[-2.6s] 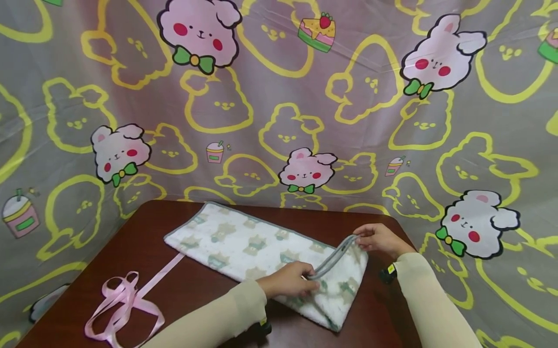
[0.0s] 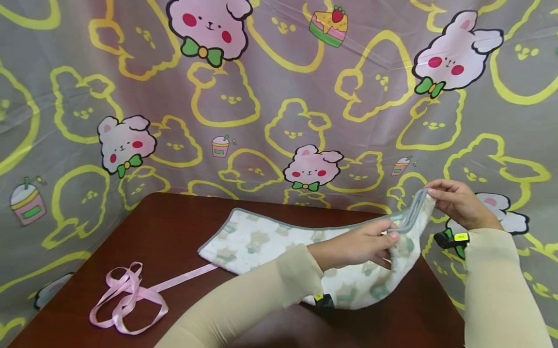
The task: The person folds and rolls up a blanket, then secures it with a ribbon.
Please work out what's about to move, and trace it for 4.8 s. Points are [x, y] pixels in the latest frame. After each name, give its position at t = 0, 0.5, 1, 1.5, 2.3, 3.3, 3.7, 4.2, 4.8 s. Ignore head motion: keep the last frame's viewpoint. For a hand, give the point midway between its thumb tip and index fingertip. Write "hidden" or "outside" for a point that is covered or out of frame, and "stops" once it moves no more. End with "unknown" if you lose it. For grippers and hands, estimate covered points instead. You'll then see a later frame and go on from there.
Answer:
white bear-print blanket with gray trim: [336, 276] [331, 270] [314, 267] [310, 258] [287, 247] [261, 251] [257, 255] [254, 254] [263, 255]
left hand: [400, 240] [368, 233] [323, 232] [293, 234] [247, 233] [212, 239] [207, 247] [205, 251] [202, 253]
right hand: [427, 191] [393, 182] [349, 179] [326, 181] [285, 177] [250, 187] [243, 194] [242, 194] [261, 201]

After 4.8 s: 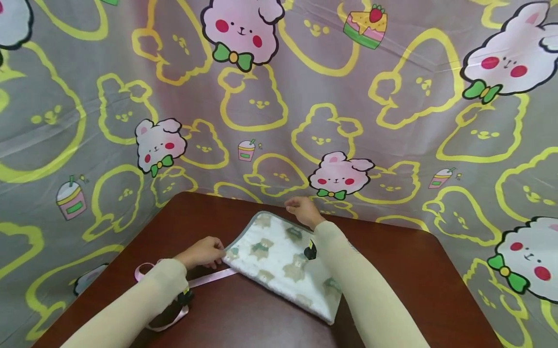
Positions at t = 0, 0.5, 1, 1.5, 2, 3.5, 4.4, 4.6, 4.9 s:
white bear-print blanket with gray trim: [284, 263] [290, 262] [292, 261] [292, 261] [296, 264] [301, 270] stops
left hand: [224, 256] [225, 256] [228, 253] [230, 248] [237, 240] [248, 234] [261, 234] [261, 234] [262, 230]
right hand: [285, 207] [331, 229] [341, 243] [345, 248] [352, 252] [359, 282] [357, 314] [354, 317] [350, 321]

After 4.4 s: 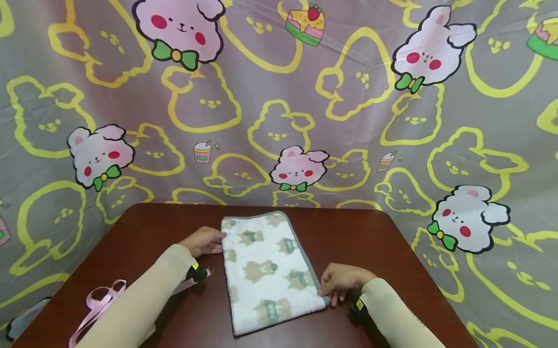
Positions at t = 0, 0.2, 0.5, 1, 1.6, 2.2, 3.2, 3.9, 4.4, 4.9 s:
white bear-print blanket with gray trim: [269, 270] [267, 269] [265, 267] [264, 265] [264, 264] [266, 265] [264, 265] [263, 257] stops
left hand: [226, 236] [226, 236] [228, 231] [230, 227] [226, 228] [239, 278] [233, 308] [228, 299] [230, 285] [231, 275]
right hand: [324, 297] [321, 301] [318, 304] [313, 305] [314, 307] [303, 295] [297, 306] [295, 290] [299, 276] [301, 270]

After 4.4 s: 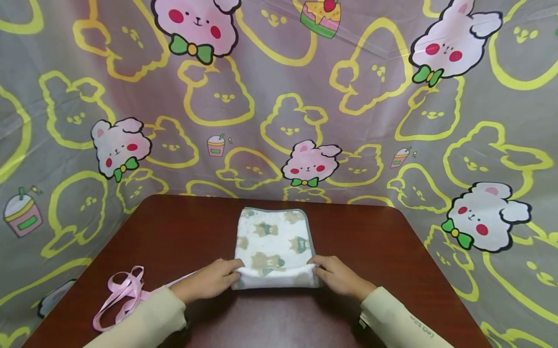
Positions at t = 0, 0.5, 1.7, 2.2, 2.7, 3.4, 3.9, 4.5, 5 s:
left hand: [241, 276] [242, 266] [242, 266] [242, 265] [241, 265] [266, 281] [269, 280] [255, 268] [242, 258]
right hand: [309, 270] [311, 264] [308, 262] [308, 261] [309, 263] [293, 275] [287, 281] [305, 270] [313, 260]

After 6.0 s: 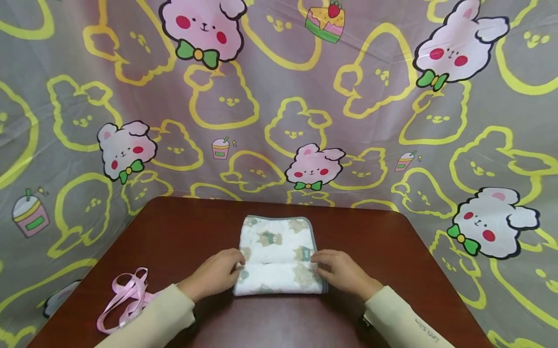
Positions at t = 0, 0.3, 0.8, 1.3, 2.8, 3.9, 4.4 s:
left hand: [241, 270] [250, 284] [243, 282] [245, 277] [242, 267] [241, 260] [244, 269]
right hand: [312, 269] [310, 282] [313, 282] [314, 279] [314, 265] [314, 256] [311, 262]

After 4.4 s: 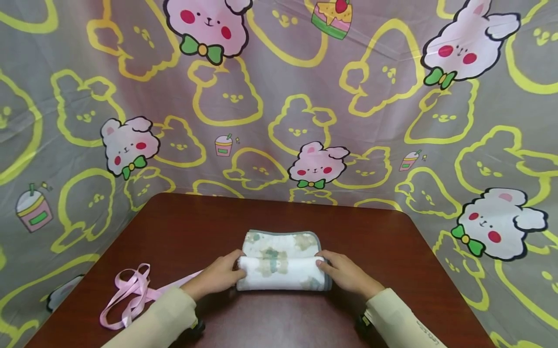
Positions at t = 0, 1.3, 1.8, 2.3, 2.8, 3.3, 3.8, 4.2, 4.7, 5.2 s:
left hand: [247, 267] [248, 265] [255, 261] [270, 268] [271, 274] [258, 274] [249, 273] [249, 271] [246, 277] [249, 275]
right hand: [314, 261] [312, 262] [312, 260] [300, 271] [300, 272] [312, 276] [316, 276] [318, 276] stops

